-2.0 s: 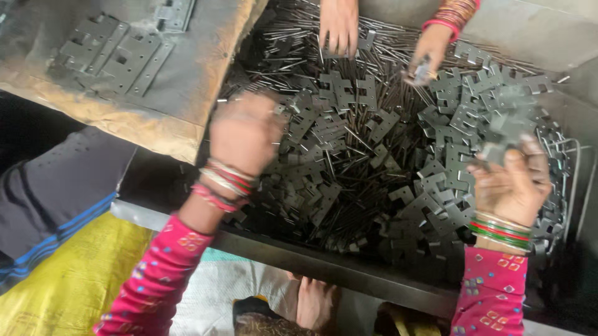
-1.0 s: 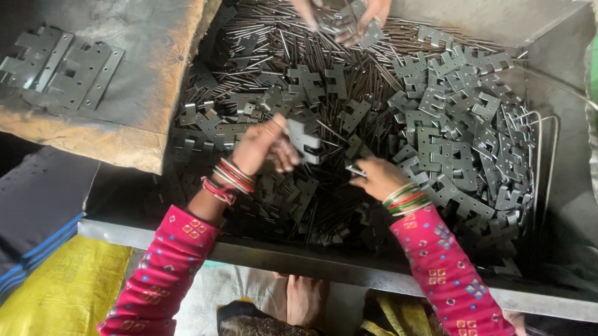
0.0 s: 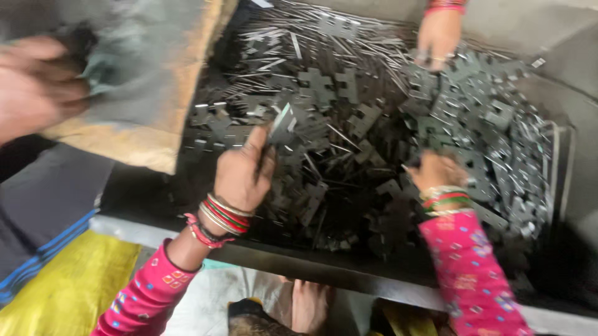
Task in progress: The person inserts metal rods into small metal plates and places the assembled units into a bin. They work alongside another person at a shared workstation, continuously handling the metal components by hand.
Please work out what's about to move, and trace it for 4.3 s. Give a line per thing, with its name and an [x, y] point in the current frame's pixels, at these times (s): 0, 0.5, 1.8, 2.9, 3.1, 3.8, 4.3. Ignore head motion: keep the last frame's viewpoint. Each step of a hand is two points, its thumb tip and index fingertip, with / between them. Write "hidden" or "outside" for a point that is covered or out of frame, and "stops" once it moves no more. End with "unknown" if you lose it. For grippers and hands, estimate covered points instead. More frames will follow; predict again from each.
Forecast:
notched metal hinge plate: [284, 126] [132, 61] [109, 76] hidden hidden hidden hidden
notched metal hinge plate: [278, 129] [123, 59] [97, 70] hidden hidden hidden hidden
notched metal hinge plate: hidden [430, 162] [380, 185] [432, 168] [366, 145] [115, 77] [115, 77]
notched metal hinge plate: hidden hidden [342, 160] [340, 123] [356, 154] [102, 73] [102, 73]
notched metal hinge plate: hidden hidden hidden hidden hidden [437, 132] [513, 100]
left hand: [265, 154]/[267, 123] [138, 89]/[109, 53] [331, 160]/[327, 158] [334, 130]/[338, 117] [349, 165]/[348, 144] [226, 110]/[213, 102] [284, 134]/[282, 131]
right hand: [405, 170]/[424, 160] [422, 170]/[437, 162] [374, 194]/[382, 191] [408, 156]/[397, 150] [365, 149]/[351, 148] [397, 147]/[413, 142] [484, 129]/[477, 120]

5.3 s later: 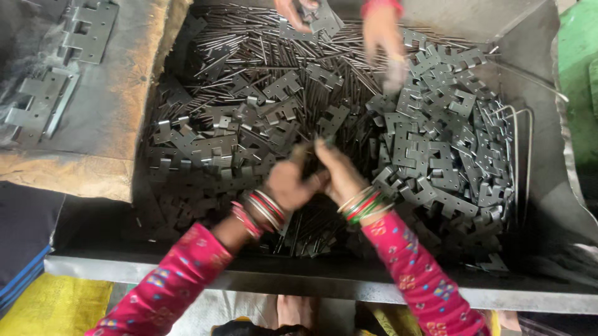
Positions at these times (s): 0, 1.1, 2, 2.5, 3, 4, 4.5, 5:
notched metal hinge plate: [316, 157] [13, 99] [13, 99] hidden hidden hidden hidden hidden
notched metal hinge plate: [304, 157] outside hidden hidden hidden hidden hidden hidden
notched metal hinge plate: hidden hidden [380, 155] [312, 171] [334, 154] [46, 101] stops
notched metal hinge plate: hidden hidden [285, 138] [286, 150] [310, 147] [18, 97] stops
notched metal hinge plate: hidden hidden hidden hidden hidden [379, 157] [380, 160] [300, 176]
left hand: [312, 164]/[304, 138] [202, 119]/[198, 113] [278, 131]/[275, 123] [273, 142]/[273, 127] [309, 161]/[306, 137] [235, 142]/[227, 128] [267, 154]/[266, 145] [258, 135]/[256, 128]
right hand: [325, 141]/[316, 141] [363, 187]/[366, 183] [378, 151]/[369, 141] [319, 177]/[318, 166] [330, 148]/[319, 147] [394, 155]/[398, 149] [388, 156]/[371, 155] [309, 183]/[311, 173]

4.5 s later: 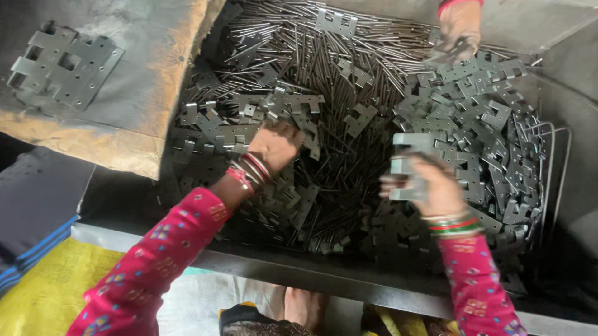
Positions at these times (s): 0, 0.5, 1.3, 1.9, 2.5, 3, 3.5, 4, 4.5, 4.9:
notched metal hinge plate: [411, 166] [324, 174] [308, 136] [162, 58] [104, 76] [104, 76] hidden hidden hidden hidden
notched metal hinge plate: [297, 129] [293, 138] [297, 137] [143, 56] [82, 69] [82, 69] hidden hidden hidden hidden
notched metal hinge plate: hidden hidden hidden [396, 183] [454, 170] [340, 195] [445, 177] [332, 159] [193, 47] [310, 145]
notched metal hinge plate: hidden hidden hidden hidden [306, 166] [304, 151] [297, 131] [324, 153] [186, 52] [303, 147]
left hand: [292, 148]/[291, 139] [288, 128]/[285, 120] [287, 154]/[287, 131] [179, 96]/[149, 62] [312, 200]/[319, 180] [300, 152]/[304, 142] [270, 110]/[294, 116] [315, 166]/[319, 141] [175, 74]/[170, 46] [287, 155]/[298, 140]
right hand: [419, 163]/[401, 160] [333, 182]/[335, 172] [352, 173]/[359, 157] [386, 195]/[391, 183] [454, 160]/[436, 157] [345, 198]/[346, 189] [453, 147]/[439, 145] [340, 181]/[344, 166] [380, 220]/[380, 208] [387, 220]/[374, 202]

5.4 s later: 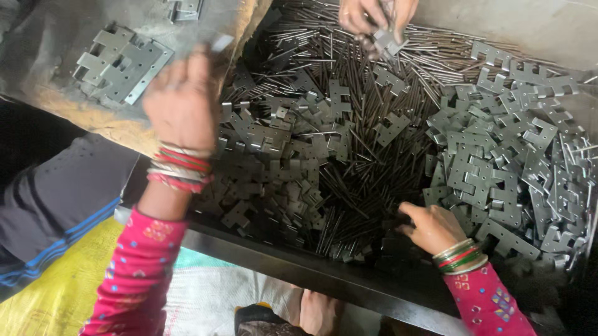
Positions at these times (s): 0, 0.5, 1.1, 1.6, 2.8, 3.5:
notched metal hinge plate: [221, 45] [184, 76] [184, 76] [184, 76] hidden hidden
notched metal hinge plate: [213, 50] [167, 68] [167, 68] [167, 68] hidden hidden
notched metal hinge plate: hidden [426, 178] [427, 181] [417, 180] [222, 43] [172, 51]
notched metal hinge plate: hidden hidden [320, 176] [327, 159] [213, 50] [160, 50]
thin metal rod: hidden hidden [411, 185] [378, 187] [218, 46] hidden
notched metal hinge plate: hidden hidden hidden hidden [488, 164] [560, 163]
left hand: [204, 81]/[203, 53] [313, 159]/[314, 151] [320, 188]/[326, 177] [328, 160]/[321, 154] [197, 85]/[202, 60] [335, 175]/[323, 156]
right hand: [400, 230]/[401, 211] [465, 199]/[468, 190] [407, 192]/[409, 182] [398, 192]/[402, 187] [454, 171]/[483, 165] [592, 162]/[557, 159]

